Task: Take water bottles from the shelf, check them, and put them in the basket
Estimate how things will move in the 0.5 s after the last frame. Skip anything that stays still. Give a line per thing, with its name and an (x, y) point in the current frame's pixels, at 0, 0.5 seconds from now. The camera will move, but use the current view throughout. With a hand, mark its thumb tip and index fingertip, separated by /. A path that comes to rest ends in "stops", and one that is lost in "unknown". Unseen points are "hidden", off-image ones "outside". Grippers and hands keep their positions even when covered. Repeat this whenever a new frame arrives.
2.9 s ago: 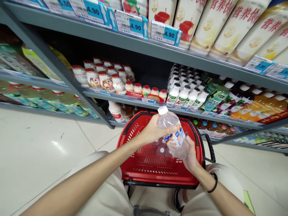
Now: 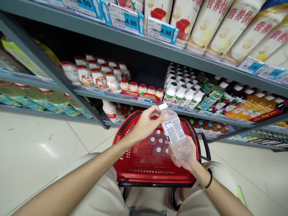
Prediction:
left hand: (169, 115)/(163, 116) (164, 110)/(164, 114)
right hand: (184, 134)/(166, 144) (170, 143)/(176, 129)

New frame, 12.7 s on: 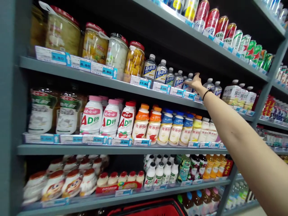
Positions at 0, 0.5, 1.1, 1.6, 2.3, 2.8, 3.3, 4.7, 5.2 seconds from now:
clear water bottle with light blue and pink label: (189, 84) (190, 82) (226, 175) outside outside outside outside outside outside
right hand: (185, 82)/(196, 75) (184, 82)/(193, 76) (223, 161)/(225, 143) (177, 208)/(173, 197) outside outside outside outside outside

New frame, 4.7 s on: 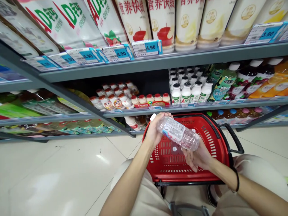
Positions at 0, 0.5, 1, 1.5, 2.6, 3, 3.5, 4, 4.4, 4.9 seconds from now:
clear water bottle with light blue and pink label: (176, 132) (174, 131) (173, 131) (172, 133) (176, 131) (177, 128) (179, 127) (182, 126) (181, 128) (180, 127)
left hand: (164, 113)/(165, 115) (162, 112)/(164, 114) (159, 112)/(163, 111) (158, 112)/(161, 114) (160, 112)/(166, 110) (163, 117)/(168, 110) (166, 117)/(169, 106) (171, 116)/(174, 109) (168, 113)/(171, 106) (172, 117)/(174, 112)
right hand: (193, 133)/(184, 156) (194, 132)/(185, 159) (192, 141)/(184, 137) (183, 154)/(188, 135) (187, 145)/(190, 131) (185, 144)/(191, 127) (188, 140)/(189, 130) (196, 129)/(183, 137) (194, 135)/(183, 140) (186, 140)/(191, 124)

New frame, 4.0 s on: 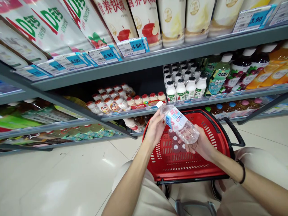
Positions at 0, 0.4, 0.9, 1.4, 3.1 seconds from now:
clear water bottle with light blue and pink label: (178, 123) (177, 125) (177, 124) (176, 141) (171, 138)
left hand: (165, 114)/(168, 107) (162, 112)/(166, 104) (167, 115)/(169, 110) (180, 134)/(173, 136) (168, 140)/(166, 139)
right hand: (193, 125)/(181, 135) (191, 131)/(181, 137) (184, 138)/(188, 120) (195, 150)/(192, 147) (194, 151)/(193, 147)

